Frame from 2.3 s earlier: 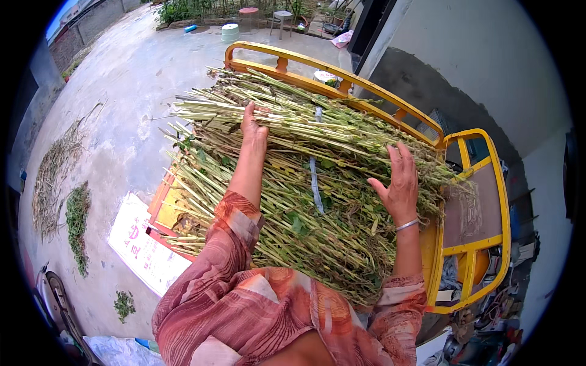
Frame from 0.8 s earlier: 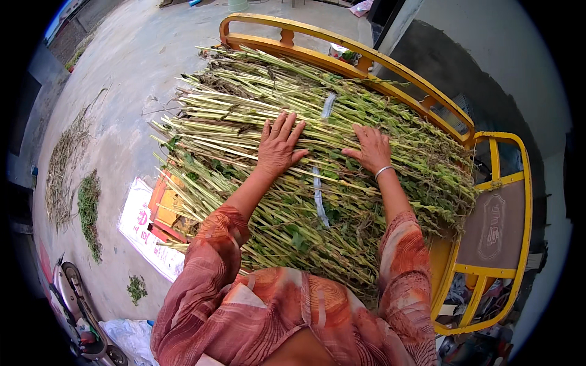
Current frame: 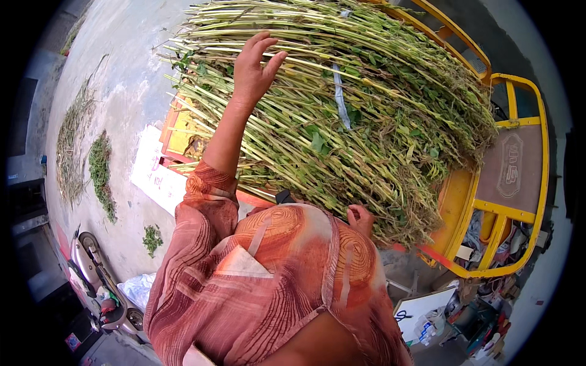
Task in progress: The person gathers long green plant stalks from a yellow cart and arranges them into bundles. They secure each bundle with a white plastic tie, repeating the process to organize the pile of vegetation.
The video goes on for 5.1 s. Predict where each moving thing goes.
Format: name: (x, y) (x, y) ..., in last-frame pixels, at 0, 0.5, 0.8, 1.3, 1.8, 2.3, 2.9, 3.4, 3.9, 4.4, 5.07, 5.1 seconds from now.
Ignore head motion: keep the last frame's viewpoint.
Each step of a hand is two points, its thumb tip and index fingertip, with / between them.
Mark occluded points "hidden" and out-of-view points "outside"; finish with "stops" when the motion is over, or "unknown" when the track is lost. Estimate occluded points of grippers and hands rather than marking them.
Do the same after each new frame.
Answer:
bundle of long green sesame stalks: hidden hidden hidden (294, 166) (288, 174) (290, 174) (274, 177) (261, 181) (242, 184) (251, 187) (254, 183) (254, 183)
left hand: (280, 57)/(272, 44) (232, 191)/(235, 192) (244, 164)/(248, 165) (215, 127)/(222, 124) (194, 132)/(199, 126) (195, 116)/(202, 119) (213, 139)/(220, 139) (198, 145)/(204, 142) (182, 152)/(191, 148) (175, 153)/(181, 148) (175, 145)/(177, 142) (175, 146)/(177, 143)
right hand: (348, 207)/(350, 204) (303, 190)/(306, 166) (313, 177)/(310, 166) (323, 188)/(317, 166) (322, 189)/(315, 177) (313, 185)/(312, 178) (249, 148)/(255, 143) (228, 157)/(227, 142) (241, 146)/(239, 133) (258, 163)/(260, 162) (254, 155)/(253, 157) (259, 152)/(259, 156)

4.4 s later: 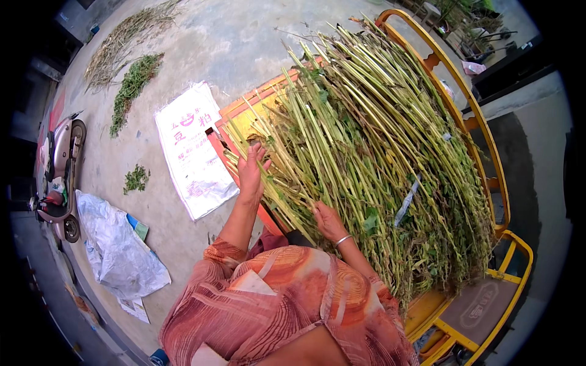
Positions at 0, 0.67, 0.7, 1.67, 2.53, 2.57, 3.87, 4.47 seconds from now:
left hand: (250, 147)/(255, 145) (254, 139)/(255, 137) (252, 140)/(254, 137) (284, 136)/(283, 140) (278, 139)/(283, 140) (279, 139)/(283, 140) (280, 154)/(281, 157) (288, 158)/(292, 150)
right hand: (314, 208)/(315, 208) (317, 199)/(312, 200) (322, 200)/(317, 201) (322, 175)/(323, 170) (318, 185)/(324, 175) (318, 187)/(325, 177) (313, 184)/(319, 187) (312, 176)/(312, 177)

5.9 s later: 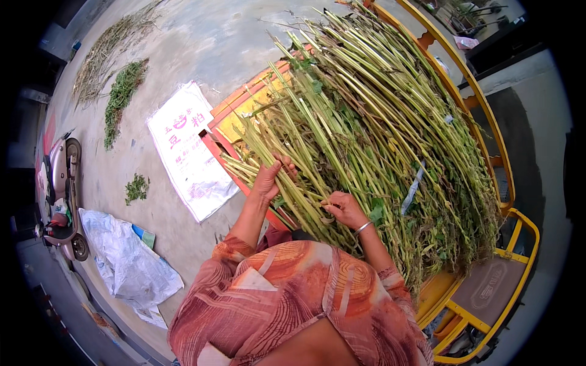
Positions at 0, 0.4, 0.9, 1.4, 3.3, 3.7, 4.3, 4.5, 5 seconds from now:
bundle of long green sesame stalks: (311, 222) (315, 217) (310, 214) (315, 227) hidden (560, 223) (429, 149) (428, 136) (429, 121)
small pale strip of stalk: hidden hidden (258, 127) (319, 170) hidden hidden hidden hidden hidden
left hand: (279, 162)/(281, 156) (289, 165)/(291, 158) (287, 166)/(286, 169) (276, 158)/(274, 163) unknown
right hand: (326, 206)/(327, 204) (292, 181)/(295, 174) (267, 130)/(259, 123) (337, 174)/(332, 160) (399, 308)/(406, 263) (498, 338)/(518, 300) (482, 219)/(473, 214) (487, 226)/(483, 232) (455, 153)/(464, 148)

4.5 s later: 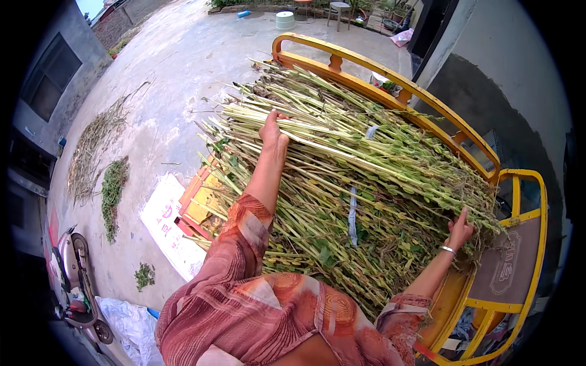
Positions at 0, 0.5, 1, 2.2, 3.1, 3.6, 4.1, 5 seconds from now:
bundle of long green sesame stalks: (355, 156) (349, 143) (346, 148) hidden hidden hidden hidden hidden
bundle of long green sesame stalks: hidden hidden (278, 276) (278, 276) (281, 278) (278, 274) (276, 283) (261, 278)
left hand: (274, 109)/(275, 113) (276, 99)/(279, 105) (209, 248)/(211, 248) (253, 268)/(255, 266) (242, 254)/(246, 252) (243, 258)/(248, 257) (244, 262)/(246, 264) (247, 260)/(242, 261)
right hand: (467, 209)/(468, 216) (389, 159)/(400, 147) (397, 163)/(414, 141) (309, 304)/(308, 287) (321, 298)/(327, 290) (317, 293)/(329, 288) (328, 284)/(329, 281) (282, 258)/(279, 246)

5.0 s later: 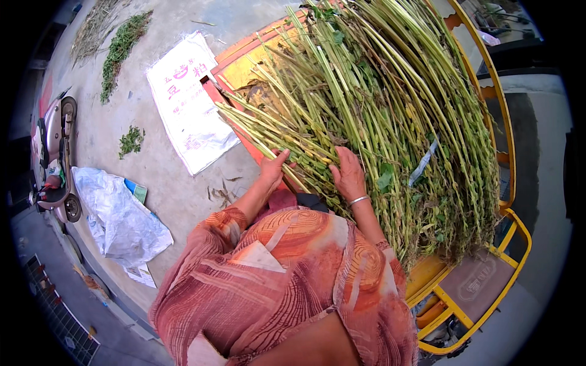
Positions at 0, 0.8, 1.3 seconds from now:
bundle of long green sesame stalks: (322, 183) (343, 174) (376, 196)
left hand: (288, 150)/(280, 150) (302, 147)/(301, 134) (326, 156)/(326, 153)
right hand: (334, 164)/(338, 151) (316, 186)/(334, 153) (319, 199)/(347, 164)

